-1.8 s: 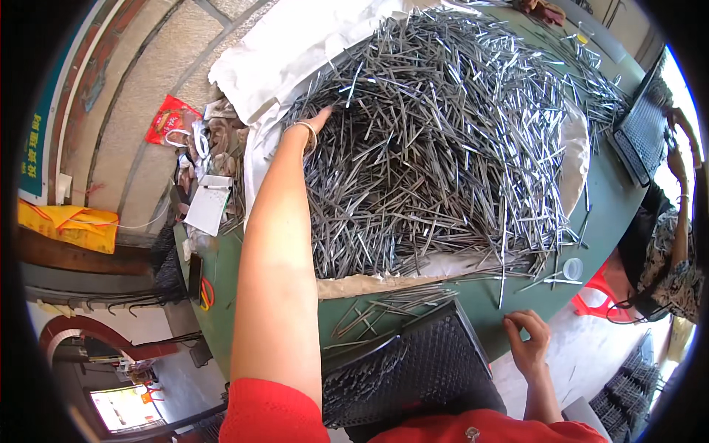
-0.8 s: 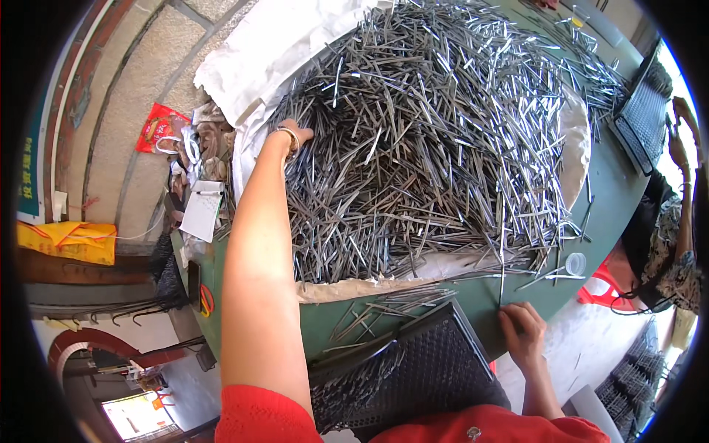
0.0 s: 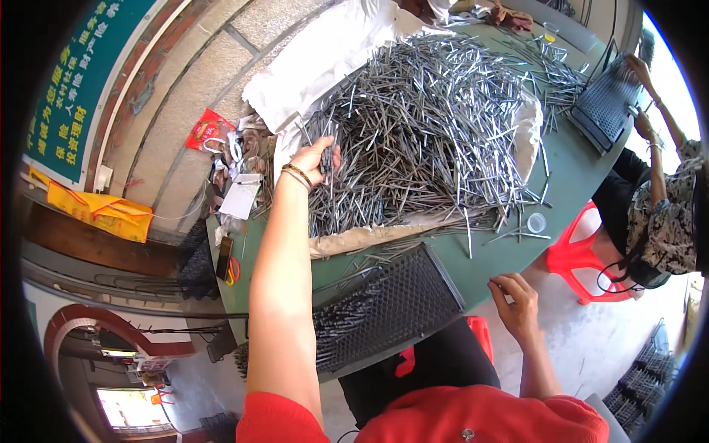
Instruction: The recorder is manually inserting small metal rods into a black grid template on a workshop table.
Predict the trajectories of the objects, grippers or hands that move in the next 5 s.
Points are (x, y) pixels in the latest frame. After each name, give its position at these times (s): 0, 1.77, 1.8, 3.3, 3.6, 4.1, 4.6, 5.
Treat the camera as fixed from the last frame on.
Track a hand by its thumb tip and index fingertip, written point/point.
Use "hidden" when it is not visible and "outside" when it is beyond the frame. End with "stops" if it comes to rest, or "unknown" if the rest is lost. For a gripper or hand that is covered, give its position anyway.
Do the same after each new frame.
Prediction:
bundle of metal rods: (328, 158) (392, 255) (395, 267) (414, 352) (416, 346) (414, 344) (420, 345) (421, 347)
thin metal rod: hidden hidden hidden hidden hidden (406, 309) (401, 262) (398, 263)
left hand: (334, 137)/(335, 144) (403, 261)/(411, 255) (408, 275)/(415, 268) (423, 366)/(430, 354) (425, 363)/(432, 347) (424, 357)/(431, 347) (431, 359)/(437, 352) (431, 360)/(435, 353)
right hand: (495, 286)/(496, 280) (369, 207)/(363, 198) (369, 223)/(365, 212) (397, 317)/(403, 312) (400, 301)/(407, 302) (393, 284)/(406, 287) (394, 237)/(404, 233) (391, 242)/(398, 237)

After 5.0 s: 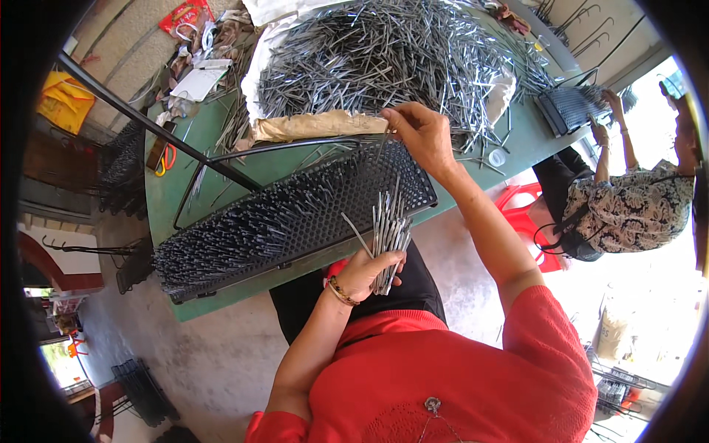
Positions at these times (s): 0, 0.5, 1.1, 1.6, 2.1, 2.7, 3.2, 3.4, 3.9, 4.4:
thin metal rod: (384, 141) (381, 132) (373, 151) hidden hidden hidden hidden hidden hidden hidden
thin metal rod: hidden hidden hidden hidden hidden (380, 192) (378, 191) (378, 188) (397, 138) hidden
left hand: (400, 256)/(401, 251) (402, 259)/(401, 251) (401, 261)/(401, 253) (402, 261)/(399, 247) (401, 253)/(401, 244) (394, 251)/(398, 240) (394, 259)/(395, 246) (396, 258)/(397, 244) (402, 254)/(403, 234) (398, 250)/(404, 237)
right hand: (386, 115)/(389, 117) (386, 108)/(393, 111) (375, 126)/(381, 122) (366, 155)/(368, 148) (390, 132)/(390, 122) (393, 128)/(393, 120) (388, 144)/(391, 132) (383, 176)/(381, 171) (406, 123)/(409, 114) (393, 139)/(395, 130)

